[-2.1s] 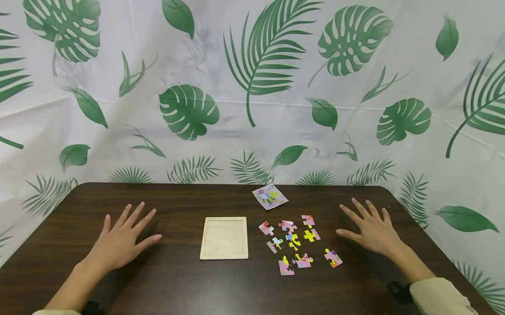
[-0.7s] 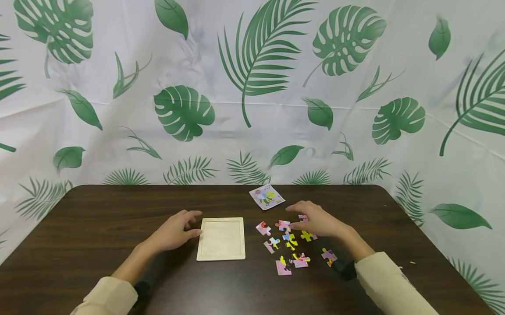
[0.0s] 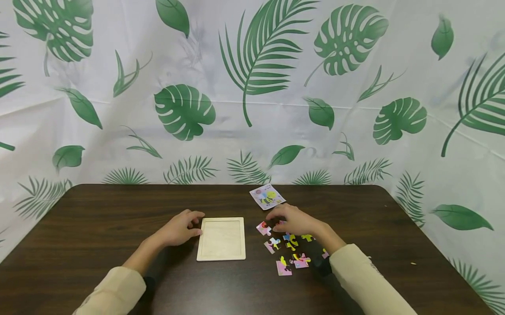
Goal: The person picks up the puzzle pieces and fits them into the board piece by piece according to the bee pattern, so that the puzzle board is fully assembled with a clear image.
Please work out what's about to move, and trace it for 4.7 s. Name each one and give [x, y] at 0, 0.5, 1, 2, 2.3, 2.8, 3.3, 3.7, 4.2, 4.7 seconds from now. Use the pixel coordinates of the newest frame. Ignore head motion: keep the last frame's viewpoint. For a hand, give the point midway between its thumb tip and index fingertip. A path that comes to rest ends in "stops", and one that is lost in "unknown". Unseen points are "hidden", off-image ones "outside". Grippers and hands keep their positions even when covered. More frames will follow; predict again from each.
pink corner puzzle piece with red flower part: [264, 228] [264, 228] [264, 229] [265, 229] [264, 228] [265, 228] [249, 224] [227, 227] [215, 229] [213, 228]
right hand: [272, 225] [270, 225] [269, 228] [271, 229] [271, 230] [271, 229] [256, 224] [236, 226] [222, 230] [220, 230]

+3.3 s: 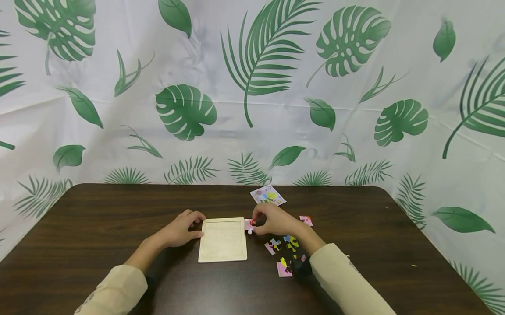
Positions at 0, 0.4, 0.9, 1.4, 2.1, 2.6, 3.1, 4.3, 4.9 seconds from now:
pink corner puzzle piece with red flower part: [249, 225] [228, 227] [216, 229] [213, 229] stops
right hand: [257, 225] [237, 227] [223, 230] [221, 230] [219, 230] [221, 230] [219, 229] [262, 220] [293, 224]

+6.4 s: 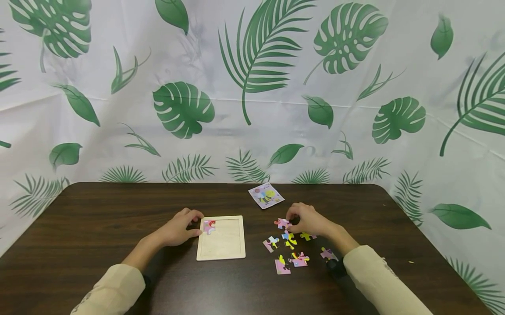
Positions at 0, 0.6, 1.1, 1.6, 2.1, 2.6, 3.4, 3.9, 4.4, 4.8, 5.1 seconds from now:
pink edge puzzle piece with bee antenna: [282, 224] [282, 224] [282, 223] [278, 218] [263, 219] [241, 222] [223, 225] stops
right hand: [290, 226] [289, 226] [289, 225] [285, 221] [270, 220] [249, 223] [230, 227] stops

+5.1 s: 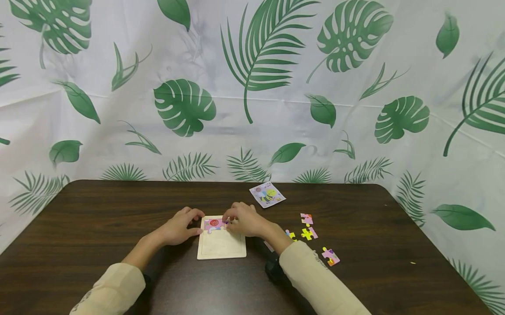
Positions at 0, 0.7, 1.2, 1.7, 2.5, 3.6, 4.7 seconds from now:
right hand: [227, 226] [227, 226] [229, 223] [243, 219] [287, 213] [312, 218] [313, 220]

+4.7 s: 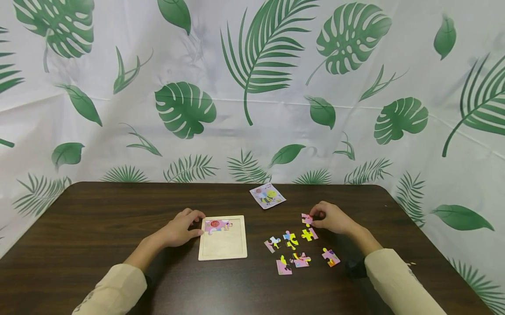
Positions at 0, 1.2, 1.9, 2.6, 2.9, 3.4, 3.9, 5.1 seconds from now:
pink corner puzzle piece with yellow tab: [307, 220] [307, 219] [305, 216] [284, 212] [270, 214] [246, 220] [236, 225] [235, 224]
right hand: [313, 220] [313, 221] [312, 218] [291, 215] [276, 216] [253, 221] [242, 226] [240, 225]

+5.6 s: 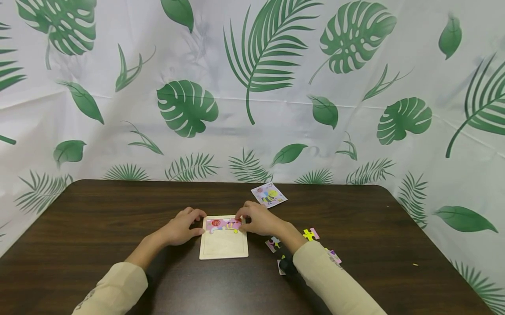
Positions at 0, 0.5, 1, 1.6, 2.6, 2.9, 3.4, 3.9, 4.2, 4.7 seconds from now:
right hand: [240, 225] [240, 225] [240, 226] [242, 223] [271, 233] [277, 238] [279, 243] stops

